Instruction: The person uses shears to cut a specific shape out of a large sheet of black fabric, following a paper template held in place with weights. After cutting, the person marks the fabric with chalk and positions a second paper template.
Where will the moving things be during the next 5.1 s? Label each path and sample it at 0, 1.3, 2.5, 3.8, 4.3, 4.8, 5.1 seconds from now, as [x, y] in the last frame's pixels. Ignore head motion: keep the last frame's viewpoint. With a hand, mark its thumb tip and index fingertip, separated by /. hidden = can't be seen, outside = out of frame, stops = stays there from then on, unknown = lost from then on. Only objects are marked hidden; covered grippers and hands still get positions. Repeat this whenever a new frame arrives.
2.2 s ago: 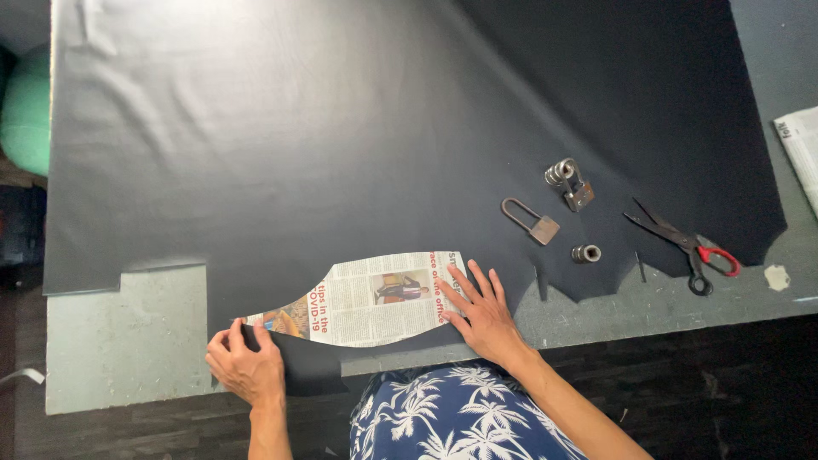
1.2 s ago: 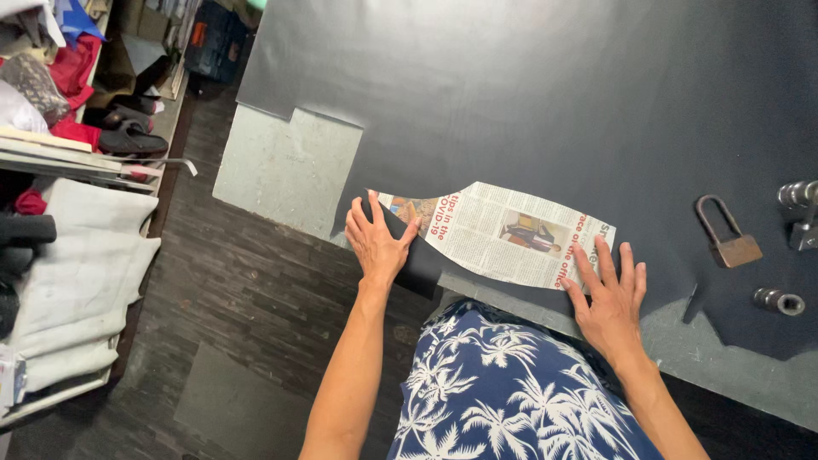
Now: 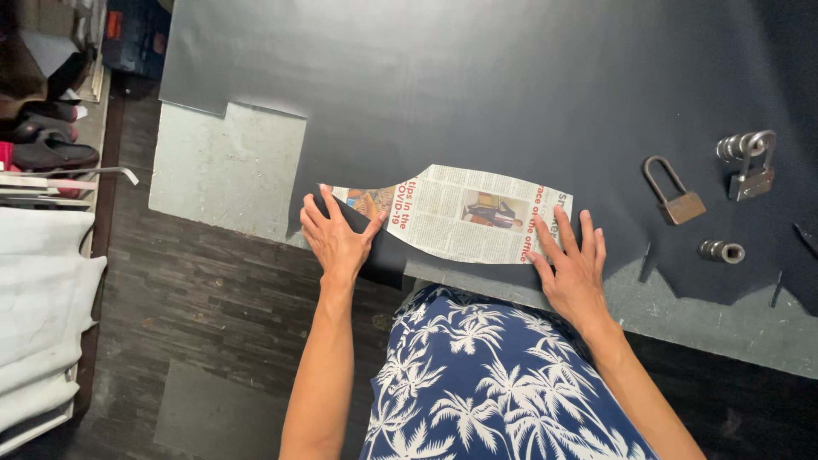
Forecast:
rusty brown padlock: [676, 195] [676, 195] [510, 184] [551, 242] stops
short steel socket: [722, 252] [722, 252] [722, 252] [578, 212] [478, 232] stops
tall steel socket: [743, 146] [743, 146] [743, 146] [743, 146] [743, 146] [738, 146] [542, 157]
left hand: [386, 215]/[322, 187] [394, 225]/[326, 188] [394, 228]/[322, 192] [400, 231]/[327, 195] [404, 246]/[335, 209] [408, 246]/[337, 209] [420, 243]/[345, 210]
right hand: [530, 258]/[535, 221] [540, 259]/[546, 219] [510, 226]/[523, 183] [585, 230]/[595, 204] [641, 188]/[659, 164] [733, 146]/[745, 128] [547, 171]/[548, 141]

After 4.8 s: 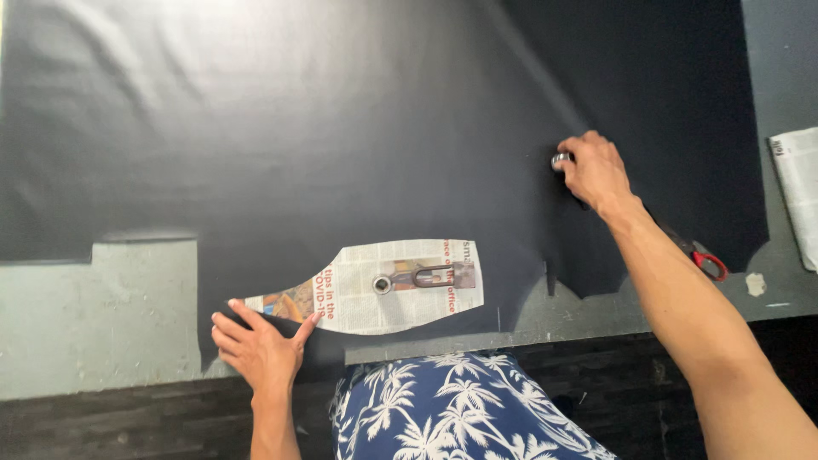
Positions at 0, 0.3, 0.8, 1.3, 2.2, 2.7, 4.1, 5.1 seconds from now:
tall steel socket: [561, 161] [413, 206] [296, 311] [267, 307] stops
red and black handled shears: [691, 250] hidden hidden hidden [657, 265] [656, 282] [475, 400] [468, 379]
left hand: [320, 316]/[232, 301] [332, 309]/[241, 299] [330, 313]/[238, 299] [303, 312]/[240, 295] [446, 300]/[440, 256] [450, 310]/[460, 264] [447, 305]/[449, 255] [448, 315]/[451, 256]
right hand: [558, 161]/[561, 146] [424, 215]/[416, 190] [321, 313]/[282, 293] [366, 268]/[345, 239] [662, 291]/[669, 271] [637, 318]/[661, 287] outside/[461, 440] [443, 434]/[448, 408]

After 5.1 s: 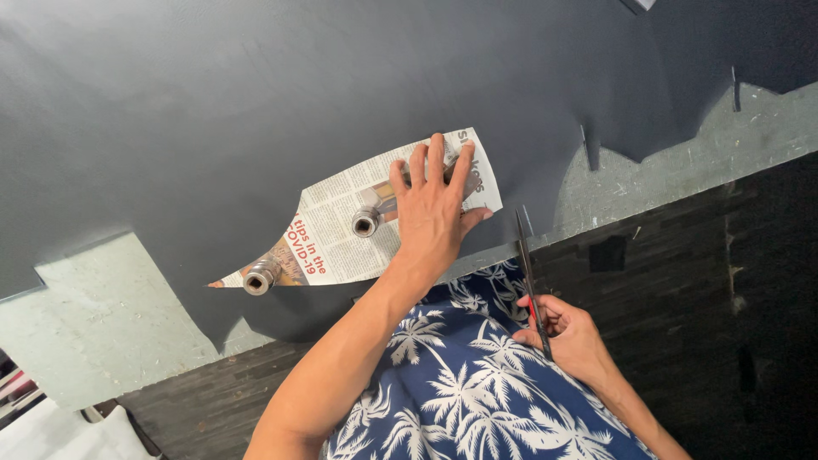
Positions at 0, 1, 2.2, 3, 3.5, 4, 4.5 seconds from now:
red and black handled shears: [530, 281] [525, 263] [521, 222] [521, 204] [516, 185] [512, 173] [509, 169]
right hand: [513, 338]/[518, 308] [507, 322]/[515, 305] [509, 279]/[517, 260] [513, 261]/[522, 244] [503, 242]/[514, 225] [501, 230]/[510, 213] [502, 224]/[508, 211]

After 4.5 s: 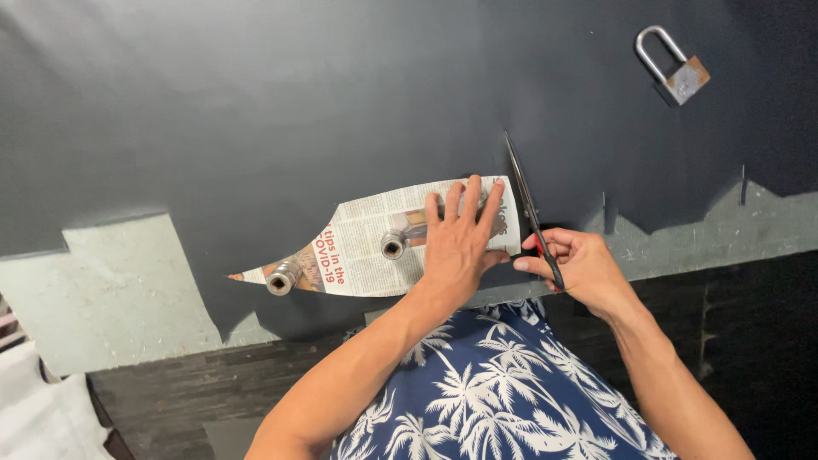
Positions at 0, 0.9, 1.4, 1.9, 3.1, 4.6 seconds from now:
red and black handled shears: [532, 213] [546, 274] [553, 263] [555, 260] [524, 265] [487, 278]
left hand: [504, 254]/[499, 181] [468, 311]/[479, 301] [469, 300]/[483, 294] [481, 300]/[490, 297] [488, 300]/[497, 297] [498, 303]/[508, 303]
right hand: [517, 264]/[523, 252] [586, 323]/[580, 298] [591, 308]/[584, 282] [594, 300]/[585, 277] [570, 307]/[568, 277] [526, 319]/[530, 289]

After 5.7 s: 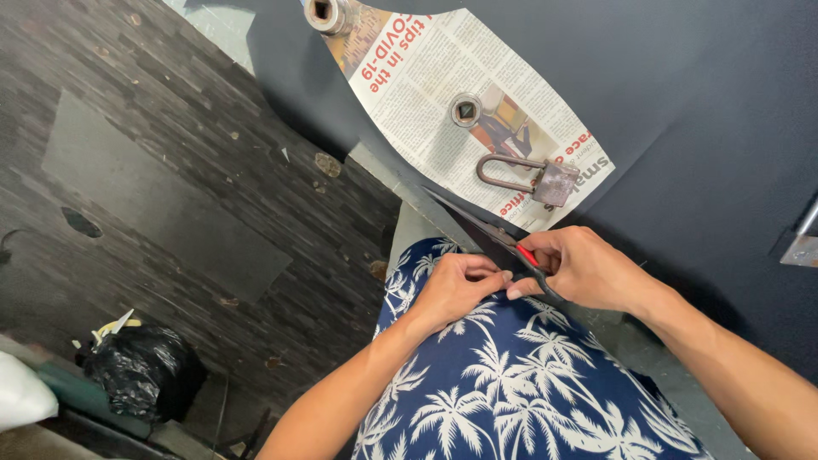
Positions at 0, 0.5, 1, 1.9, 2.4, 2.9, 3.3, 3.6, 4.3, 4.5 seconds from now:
red and black handled shears: [501, 238] [490, 234] [483, 232] [480, 222] [480, 218] [475, 212] [482, 212] [492, 216] stops
left hand: [506, 276]/[507, 279] [504, 284]/[508, 279] [503, 290]/[510, 291] [512, 294]/[497, 297] [516, 294]/[502, 292] [518, 289]/[507, 282] [456, 272]/[443, 267] [417, 97]/[368, 29] [402, 147]/[366, 86] [403, 151]/[362, 83]
right hand: [504, 296]/[528, 277] [496, 291]/[505, 265] [486, 282]/[498, 271] [474, 274]/[493, 258] [475, 275]/[491, 260] [467, 266]/[487, 251] [472, 265]/[491, 248] [484, 272]/[501, 256] [489, 270]/[510, 255] [487, 266]/[504, 247]

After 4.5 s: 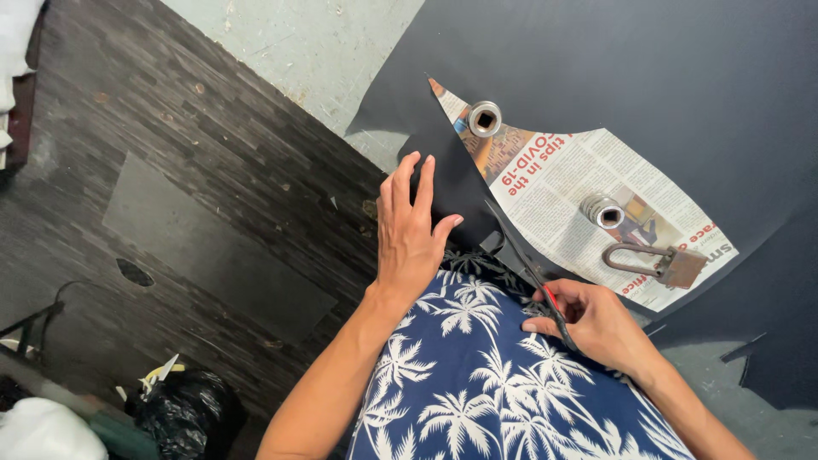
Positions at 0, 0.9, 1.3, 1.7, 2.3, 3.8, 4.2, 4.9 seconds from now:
red and black handled shears: [533, 273] [518, 247] [512, 237] [503, 228] [499, 215] [468, 168] [461, 154] [656, 223]
left hand: [456, 217]/[427, 157] [462, 219]/[427, 157] [462, 221]/[427, 159] [464, 222]/[428, 161] [466, 225]/[431, 163] [462, 225]/[436, 170] [462, 227]/[429, 170] [483, 171]/[458, 117]
right hand: [526, 327]/[538, 306] [513, 312]/[524, 290] [506, 302]/[518, 281] [496, 289]/[511, 269] [489, 276]/[503, 259] [454, 226]/[476, 216] [439, 212]/[461, 199] [611, 290]/[627, 255]

